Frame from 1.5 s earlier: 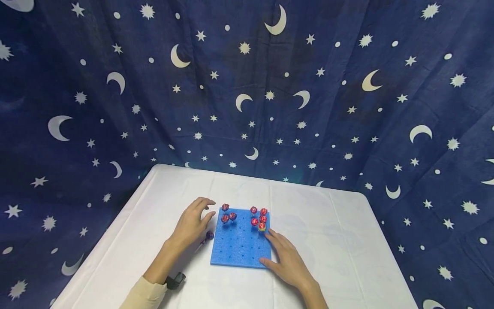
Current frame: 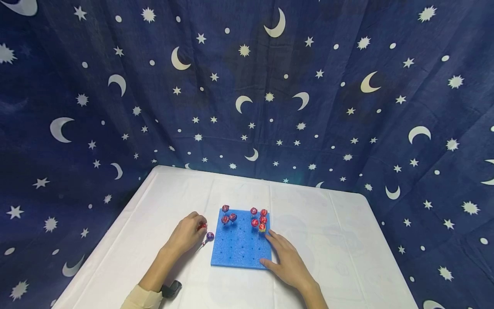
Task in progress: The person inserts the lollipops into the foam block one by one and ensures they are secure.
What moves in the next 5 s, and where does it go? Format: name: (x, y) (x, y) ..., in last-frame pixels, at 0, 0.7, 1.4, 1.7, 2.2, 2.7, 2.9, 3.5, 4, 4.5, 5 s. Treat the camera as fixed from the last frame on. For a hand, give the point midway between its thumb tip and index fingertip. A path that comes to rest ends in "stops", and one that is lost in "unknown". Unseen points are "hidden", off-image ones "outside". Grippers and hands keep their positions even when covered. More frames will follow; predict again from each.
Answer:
red lollipop: (204, 226) (206, 217) (215, 216) (222, 218) (227, 219) (230, 219) (231, 220) (232, 223) stops
left hand: (206, 228) (208, 219) (216, 219) (223, 221) (227, 222) (230, 223) (232, 223) (232, 226) (232, 228) (218, 220) (214, 238)

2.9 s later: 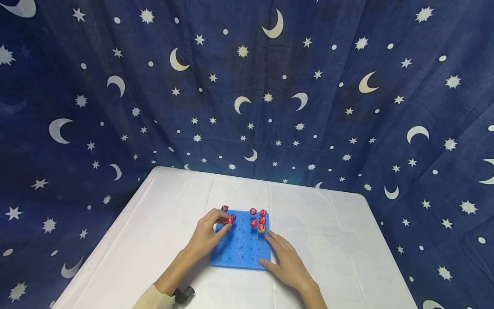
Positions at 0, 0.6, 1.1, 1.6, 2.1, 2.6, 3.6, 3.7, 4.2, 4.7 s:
purple and red lollipop: (209, 237) (209, 237) (209, 237) (209, 237) (209, 236) (209, 235) (219, 225) (220, 226) (223, 228) (222, 230)
left hand: (231, 224) (231, 227) (231, 228) (218, 221) (213, 238) (211, 240) (223, 228) (224, 229) (225, 232) (222, 235)

